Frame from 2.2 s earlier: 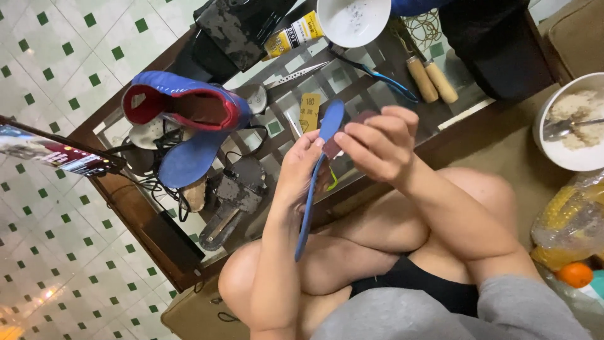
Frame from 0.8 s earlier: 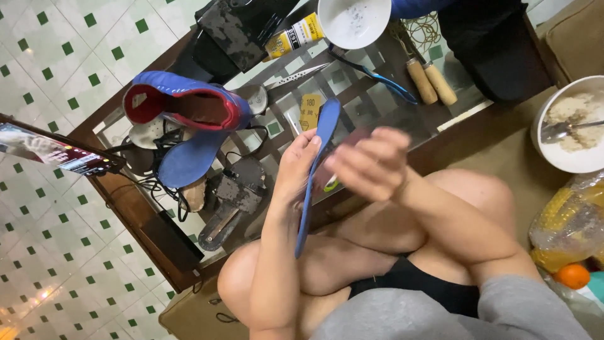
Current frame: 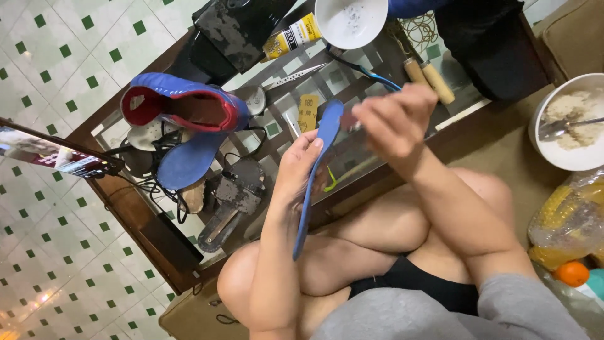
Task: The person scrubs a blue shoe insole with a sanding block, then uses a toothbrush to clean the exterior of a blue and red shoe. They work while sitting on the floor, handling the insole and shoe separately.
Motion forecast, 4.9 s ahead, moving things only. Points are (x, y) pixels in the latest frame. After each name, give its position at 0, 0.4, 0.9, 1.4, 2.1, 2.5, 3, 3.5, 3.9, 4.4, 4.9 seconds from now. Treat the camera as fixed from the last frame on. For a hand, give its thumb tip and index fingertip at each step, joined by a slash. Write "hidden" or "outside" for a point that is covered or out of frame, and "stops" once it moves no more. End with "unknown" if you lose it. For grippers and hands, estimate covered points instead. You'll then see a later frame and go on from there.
blue insole with red tread patches: (313, 171) (314, 171) (315, 172) (317, 172) (319, 173) (317, 175) (313, 175) (316, 172) (313, 169) (294, 154) (338, 165)
reddish-brown sanding block: (361, 110) (359, 108) (358, 107) (362, 106) (350, 143) (365, 134) (359, 141) (345, 145) (364, 117) (362, 150) (364, 144)
left hand: (320, 141)/(326, 133) (319, 142)/(325, 132) (322, 143)/(330, 133) (325, 144)/(332, 134) (324, 143)/(331, 133) (324, 145)/(331, 134) (318, 141)/(330, 131) (317, 140)/(328, 132) (302, 134)/(319, 127) (274, 165)/(267, 165) (321, 152)/(334, 130)
right hand: (357, 111)/(349, 108) (349, 104)/(348, 102) (359, 107)/(350, 101) (361, 99)/(353, 99) (339, 148)/(337, 151) (363, 128)/(358, 128) (357, 134)/(350, 137) (338, 145)/(332, 147) (368, 103)/(349, 108) (346, 154)/(346, 156) (380, 137)/(369, 148)

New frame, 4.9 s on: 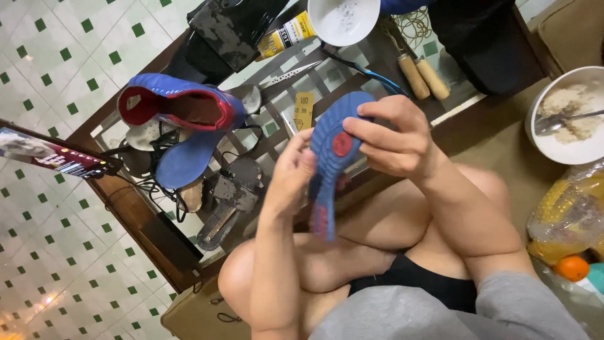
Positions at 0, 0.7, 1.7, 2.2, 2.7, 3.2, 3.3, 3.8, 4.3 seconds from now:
blue insole with red tread patches: (329, 162) (314, 161) (319, 162) (316, 167) (315, 171) (311, 173) (310, 174) stops
reddish-brown sanding block: (355, 141) (356, 131) (367, 94) (359, 120) (365, 116) (355, 137) (343, 154) (355, 128) (344, 131)
left hand: (312, 150)/(326, 129) (311, 138)/(309, 139) (317, 144)/(320, 132) (308, 137)/(306, 125) (311, 136)/(312, 137) (310, 137)/(310, 140) (309, 137)/(310, 138) (314, 142)/(313, 145) (312, 141)/(311, 142)
right hand: (369, 134)/(359, 144) (344, 139)/(337, 144) (373, 90)/(367, 83) (359, 109)/(347, 111) (368, 113)/(355, 108) (355, 136)/(340, 131) (346, 164)/(331, 156) (355, 117)/(341, 119) (347, 125)/(333, 123)

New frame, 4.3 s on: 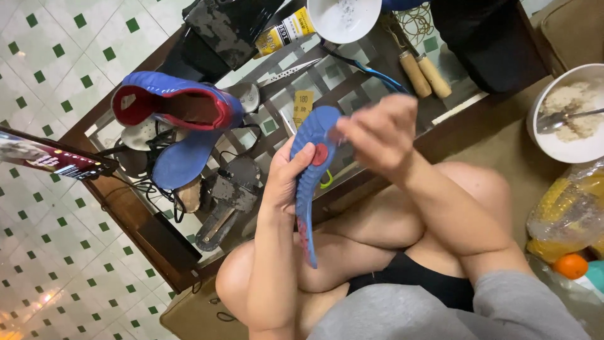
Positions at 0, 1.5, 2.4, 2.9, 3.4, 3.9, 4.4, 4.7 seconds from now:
blue insole with red tread patches: (308, 178) (315, 178) (313, 198) (310, 195) (311, 194) (312, 192) (311, 190) (309, 187)
reddish-brown sanding block: (345, 130) (334, 139) (329, 158) (331, 147) (337, 128) (345, 110) (345, 114) (320, 171)
left hand: (312, 140)/(311, 141) (280, 136)/(326, 135) (294, 140)/(339, 139) (293, 136)/(344, 142) (297, 138)/(341, 141) (297, 137)/(345, 145) (295, 137)/(340, 144) (296, 138)/(330, 139)
right hand: (349, 124)/(334, 122) (323, 195)/(325, 155) (319, 204)/(319, 176) (313, 161)/(320, 151) (328, 175)/(330, 128) (332, 115)/(337, 110) (334, 117)/(341, 112) (315, 207)/(308, 181)

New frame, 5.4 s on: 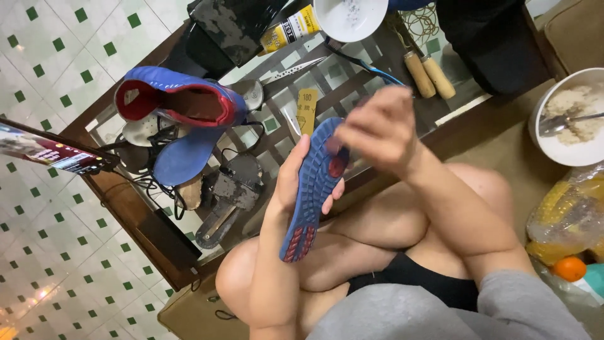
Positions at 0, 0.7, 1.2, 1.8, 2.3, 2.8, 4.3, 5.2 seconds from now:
blue insole with red tread patches: (312, 189) (306, 190) (307, 192) (310, 192) (311, 188) (313, 187) (285, 174) (287, 165)
reddish-brown sanding block: (345, 127) (334, 154) (341, 134) (343, 130) (339, 140) (339, 138) (355, 110) (335, 124)
left hand: (300, 137)/(341, 139) (298, 137)/(338, 149) (297, 132)/(341, 167) (302, 135)/(343, 155) (296, 135)/(344, 156) (297, 138)/(343, 140) (250, 133)/(294, 121) (252, 132)/(260, 131)
right hand: (329, 145)/(336, 135) (324, 195)/(324, 170) (327, 150)/(329, 149) (324, 143)/(331, 140) (322, 186)/(327, 153) (321, 176)/(330, 150) (354, 107)/(347, 103) (333, 113)/(331, 106)

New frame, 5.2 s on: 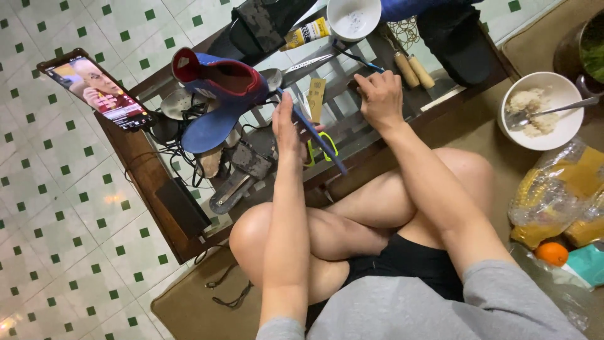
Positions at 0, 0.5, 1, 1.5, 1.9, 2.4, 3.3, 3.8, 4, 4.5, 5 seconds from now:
blue insole with red tread patches: (311, 130) (321, 131) (329, 123) (337, 103) (374, 73) (364, 67) (385, 45) stops
reddish-brown sanding block: (362, 93) (392, 89) stops
blue shoe with red lining: (222, 80) (222, 80) (222, 80) (222, 80) (222, 80) (222, 80) (222, 80) (224, 67) (221, 62) (375, 85) (332, 103)
left hand: (284, 92)/(286, 99) (285, 105)/(282, 112) (307, 89)/(337, 95) (342, 102)/(330, 87) (328, 90)/(315, 82) (319, 95)/(296, 78) (247, 106)/(215, 104) (278, 86)/(255, 86) (276, 83)/(256, 86) (378, 172)/(363, 151) (332, 122)/(325, 97)
right hand: (359, 85)/(357, 79) (335, 136)/(339, 141) (358, 136)/(350, 134) (372, 125)/(365, 119) (440, 37)/(440, 39) (419, 58)/(424, 35) (444, 49)/(437, 41) (440, 56)/(432, 49) (437, 56)/(427, 49) (393, 79)/(369, 73) (404, 68)/(379, 73)

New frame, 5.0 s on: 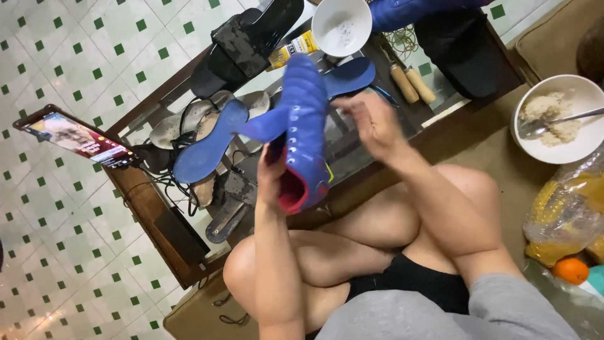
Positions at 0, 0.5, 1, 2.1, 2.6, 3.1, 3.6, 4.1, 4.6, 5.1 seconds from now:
blue shoe with red lining: (299, 135) (288, 132) (281, 122) (296, 119) (296, 121) (297, 126) (298, 122) (293, 116) (289, 122) (279, 125)
blue-handled toothbrush: (376, 88) (381, 94) (393, 75) (350, 119) (358, 102) (376, 74) (339, 132) (343, 117) (355, 79) (345, 115)
left hand: (295, 152)/(288, 130) (275, 160)/(274, 133) (269, 153)/(263, 123) (286, 143)/(289, 116) (285, 144)/(288, 104) (272, 151)/(286, 109) (281, 151)/(290, 111) (279, 146)/(290, 114) (271, 151)/(281, 121) (270, 149)/(278, 133)
right hand: (352, 100)/(333, 105) (382, 99)/(391, 94) (411, 81)/(411, 75) (366, 116)/(373, 127) (383, 99)/(370, 100) (398, 73)/(389, 64) (359, 119)/(349, 120) (368, 102)/(349, 107) (369, 74)/(361, 75) (359, 104)/(348, 112)

